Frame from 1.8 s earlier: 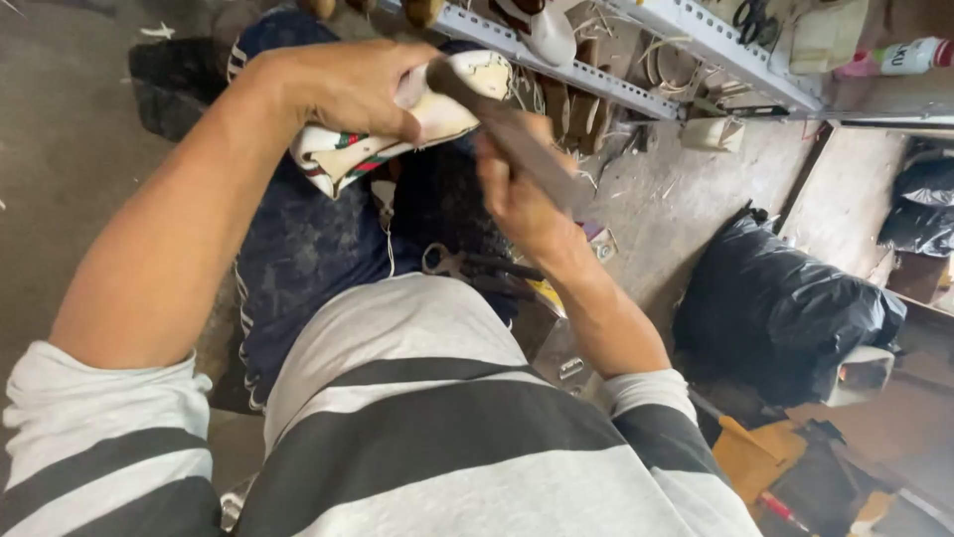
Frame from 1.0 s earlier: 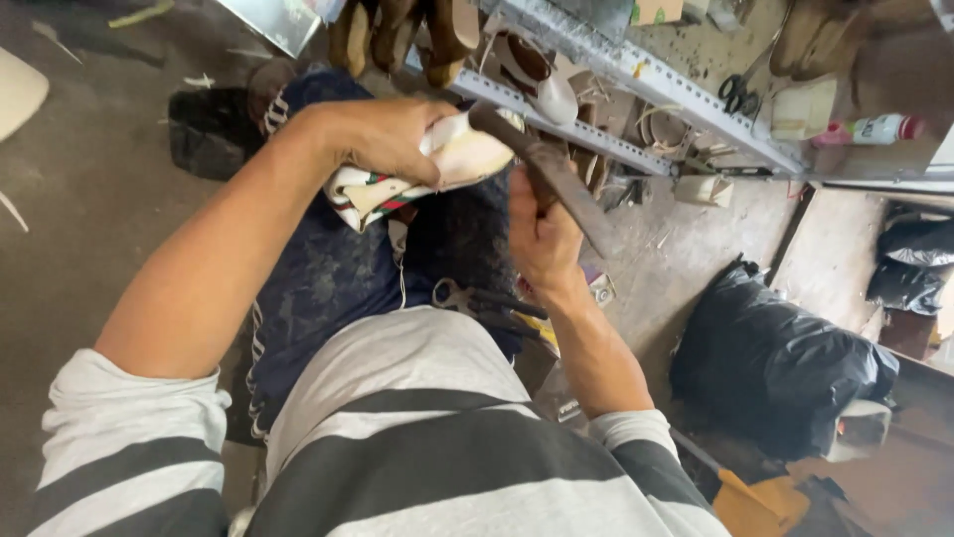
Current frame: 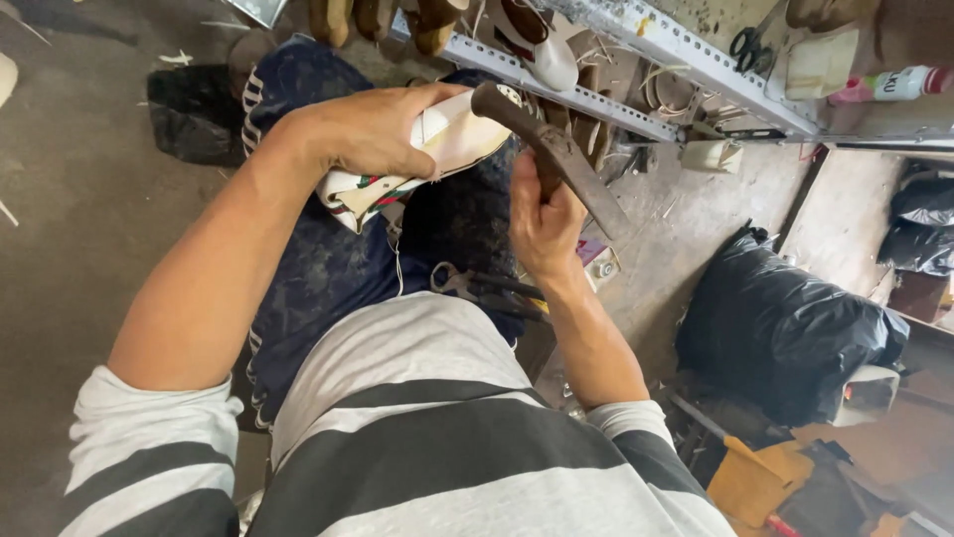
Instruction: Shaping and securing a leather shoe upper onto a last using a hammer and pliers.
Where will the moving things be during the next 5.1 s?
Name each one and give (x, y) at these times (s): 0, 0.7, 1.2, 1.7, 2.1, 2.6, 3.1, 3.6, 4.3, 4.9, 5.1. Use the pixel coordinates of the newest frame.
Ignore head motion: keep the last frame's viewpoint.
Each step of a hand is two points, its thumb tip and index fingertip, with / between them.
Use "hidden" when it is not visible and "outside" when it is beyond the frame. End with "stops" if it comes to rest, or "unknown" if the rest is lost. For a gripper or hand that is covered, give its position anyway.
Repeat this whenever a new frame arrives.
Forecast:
white leather shoe on a last: (422, 155) (420, 155) (424, 152) (421, 156) (449, 218) (428, 168) (436, 175) (435, 175) (426, 169) (428, 167) (446, 182)
cobbler's hammer with wooden handle: (555, 152) (494, 222) (479, 246) (509, 191) (635, 212) (598, 210) (544, 152) (530, 153) (529, 190) (537, 216) (575, 204)
left hand: (428, 173)/(465, 90) (435, 97)/(449, 132) (439, 98)/(446, 93) (441, 100)/(444, 136) (442, 251)/(446, 153) (437, 210)/(405, 136) (450, 213)/(411, 151) (452, 208)/(406, 151) (435, 196)/(395, 146) (436, 200)/(394, 144) (465, 219)/(413, 158)
right hand: (525, 164)/(520, 169) (468, 222)/(473, 213) (444, 241)/(470, 245) (482, 204)/(494, 195) (605, 209)/(585, 238) (579, 219)/(559, 235) (527, 157)/(511, 138) (505, 175)/(533, 201) (507, 198)/(519, 195) (519, 218)/(524, 204) (551, 212)/(576, 177)

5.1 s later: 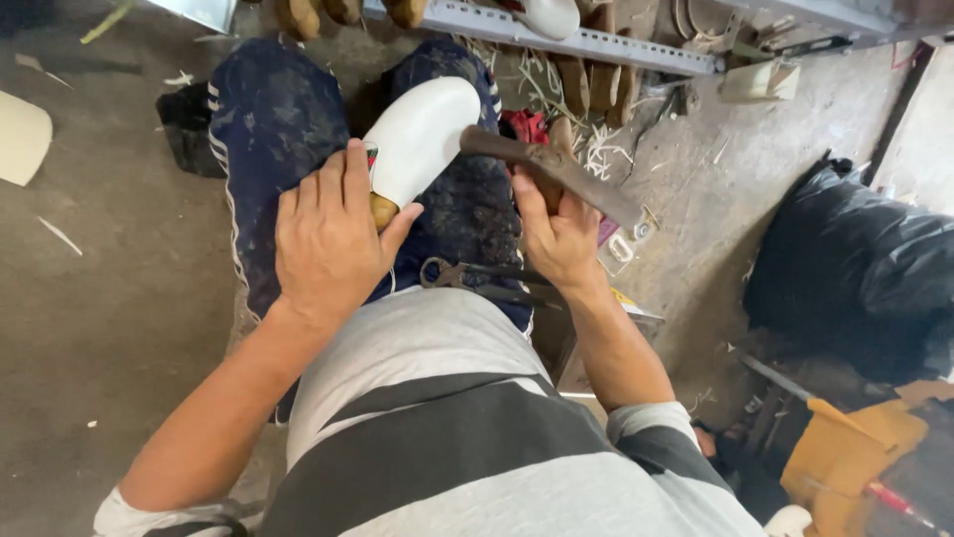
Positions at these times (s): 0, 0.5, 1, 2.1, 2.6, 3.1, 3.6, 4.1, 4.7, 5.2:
white leather shoe on a last: (396, 164) (396, 177) (403, 204) (377, 156) (377, 149) (359, 151) (277, 132) (330, 147) (341, 154) (350, 142)
cobbler's hammer with wooden handle: (550, 167) (488, 158) (379, 206) (520, 229) (524, 187) (687, 3) outside (625, 17) stops
black metal pincer pliers: (474, 279) (474, 279) (474, 279) (474, 279) (474, 279) (474, 279) (474, 279) (488, 274) (484, 222) (487, 215)
left hand: (422, 201)/(356, 143) (421, 225)/(373, 166) (401, 238)/(408, 207) (364, 171)/(340, 120) (392, 170)/(343, 111) (418, 250)/(418, 244) (285, 184)/(291, 74) (249, 126)/(338, 97) (282, 123)/(347, 98) (300, 123)/(355, 104)
right hand: (523, 180)/(549, 135) (460, 156)/(496, 156) (436, 142)/(464, 124) (479, 224)/(488, 199) (483, 160)/(496, 161) (661, 25)/(680, 6) outside (507, 275)/(519, 262) (489, 227)/(476, 236) (492, 221)/(479, 234)

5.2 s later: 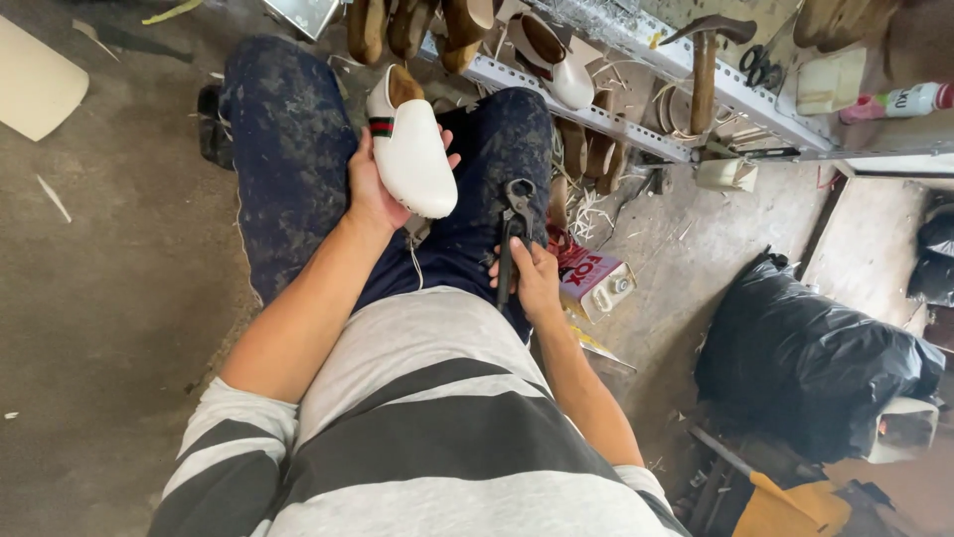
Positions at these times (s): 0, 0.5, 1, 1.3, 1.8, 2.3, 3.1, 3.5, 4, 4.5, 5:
white leather shoe on a last: (408, 146) (404, 151) (410, 147) (413, 145) (409, 147) (438, 177) (481, 192) (463, 191) (472, 186) (461, 178) (457, 208)
black metal pincer pliers: (514, 231) (512, 231) (513, 228) (512, 228) (511, 227) (547, 245) (556, 201) (535, 208) (530, 179) (603, 146) (531, 219)
left hand: (367, 122)/(419, 116) (362, 130)/(396, 134) (369, 112)/(422, 122) (368, 119)/(432, 112) (369, 117)/(413, 115) (452, 198)/(406, 127) (489, 203)/(486, 140) (474, 192)/(470, 127) (474, 169)/(478, 121) (471, 176)/(458, 106) (466, 136)/(473, 153)
right hand: (514, 239)/(499, 250) (514, 238)/(499, 250) (514, 238)/(500, 250) (513, 237)/(498, 253) (513, 237)/(497, 252) (548, 257)/(535, 252) (597, 212)/(578, 173) (550, 241)/(545, 215) (538, 220)/(519, 230) (600, 189)/(617, 213) (535, 253)/(509, 241)

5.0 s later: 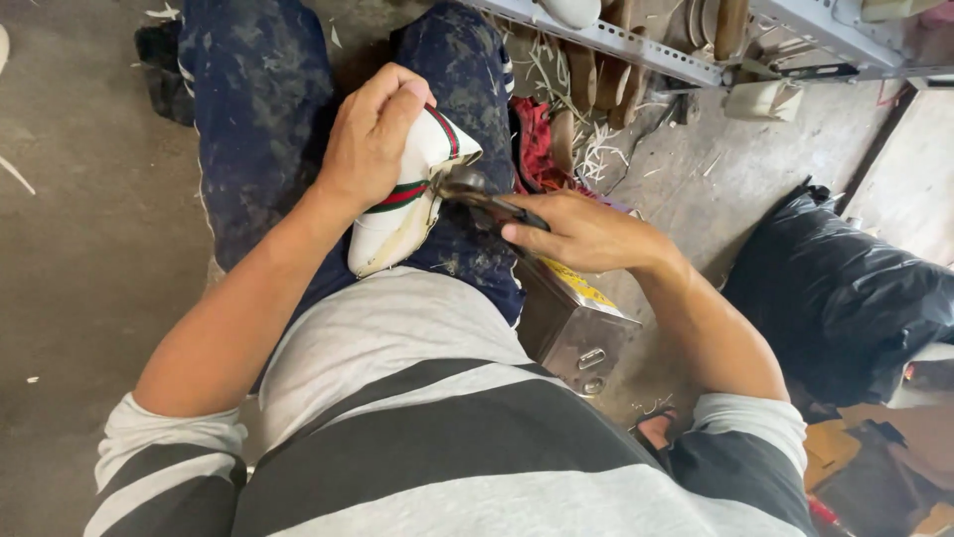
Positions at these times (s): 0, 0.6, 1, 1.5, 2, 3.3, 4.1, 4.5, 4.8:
white leather shoe on a last: (408, 182) (437, 195) (415, 190) (409, 193) (411, 185) (422, 166) (423, 164) (421, 158) (421, 145)
cobbler's hammer with wooden handle: (732, 24) (732, 24) (732, 24) (732, 24) (732, 24) (732, 24) (732, 24) (635, 66) (579, 91)
black metal pincer pliers: (486, 203) (510, 217) (471, 192) (471, 212) (476, 209) (472, 165) (457, 254) stops
left hand: (411, 91)/(426, 110) (447, 108)/(449, 119) (418, 85)/(425, 114) (417, 98)/(426, 126) (438, 174)/(428, 122) (412, 154)/(437, 101) (440, 160)/(447, 122) (444, 153)/(395, 78) (448, 148)/(384, 73)
right hand: (504, 233)/(481, 213) (522, 255)/(546, 258) (490, 229)/(501, 235) (495, 242)/(496, 227) (496, 232)/(505, 223) (495, 201)/(481, 185) (505, 250)/(498, 225) outside (587, 50)/(555, 86)

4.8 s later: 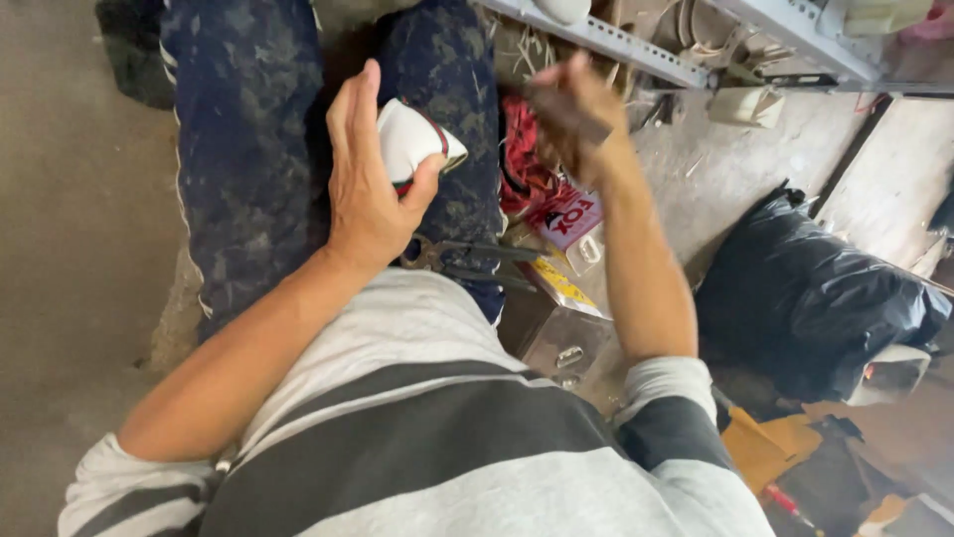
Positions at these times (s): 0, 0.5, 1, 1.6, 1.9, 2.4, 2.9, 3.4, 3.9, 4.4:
white leather shoe on a last: (408, 158) (411, 172) (399, 174) (379, 180) (377, 176) (377, 178) (361, 143) (357, 156) (361, 136) (380, 112)
cobbler's hammer with wooden handle: (566, 113) (542, 162) (530, 83) (481, 175) (469, 169) (446, 185) (567, 156) (513, 167) (624, 64) outside
left hand: (435, 162)/(372, 85) (433, 168)/(376, 90) (424, 166)/(342, 83) (399, 148)/(322, 64) (409, 144)/(308, 63) (403, 148)/(322, 62) (427, 176)/(383, 77) (428, 163)/(358, 85) (425, 153)/(358, 58) (427, 105)/(386, 35)
right hand: (575, 70)/(544, 102) (530, 177)/(532, 174) (495, 120)/(518, 172) (462, 209)/(462, 179) (453, 203)/(463, 175) (431, 202)/(431, 191) (545, 176)/(543, 185) (505, 192)/(515, 173) (590, 57)/(594, 35) (684, 10)/outside

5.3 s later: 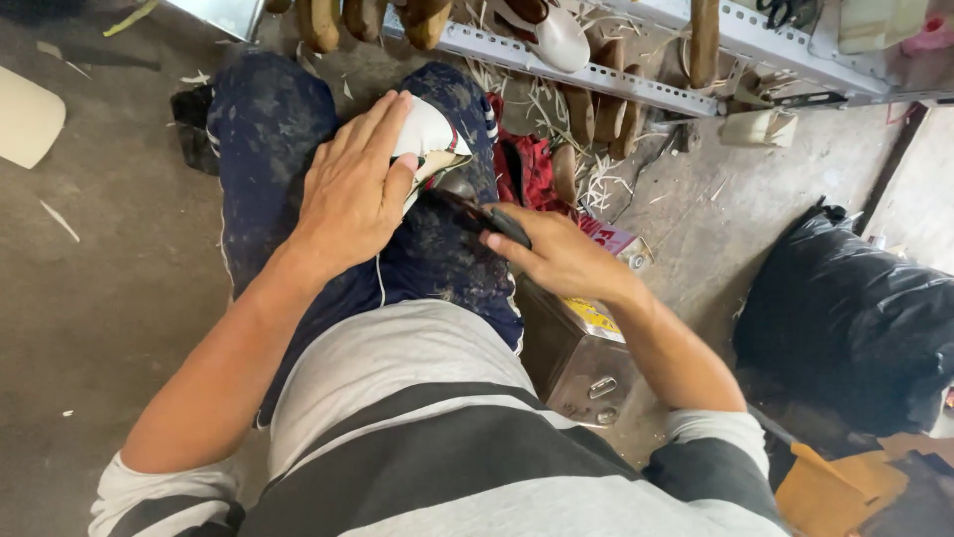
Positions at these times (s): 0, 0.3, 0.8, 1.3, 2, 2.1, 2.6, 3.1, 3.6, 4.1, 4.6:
white leather shoe on a last: (402, 164) (400, 167) (401, 182) (379, 182) (394, 187) (391, 182) (397, 182) (413, 167) (418, 163) (404, 196) (393, 186)
black metal pincer pliers: (480, 213) (484, 180) (499, 187) (479, 199) (484, 190) (489, 188) (479, 210) (485, 196) (492, 201) (493, 240) (465, 302)
left hand: (408, 161)/(406, 98) (417, 169)/(411, 107) (432, 184)/(424, 117) (433, 172)/(414, 110) (430, 179)/(442, 125) (430, 176)/(442, 125) (443, 171)/(440, 124) (436, 163)/(443, 121) (443, 161)/(449, 120) (461, 192)/(458, 137) (453, 185)/(438, 130)
right hand: (489, 240)/(474, 215) (511, 207)/(496, 215) (551, 204)/(524, 175) (532, 220)/(525, 198) (512, 215)/(519, 199) (517, 210)/(513, 185) (497, 237)/(508, 219) (495, 217)/(490, 227) (500, 219)/(514, 213) (489, 253)/(503, 263) (506, 236)/(500, 209)

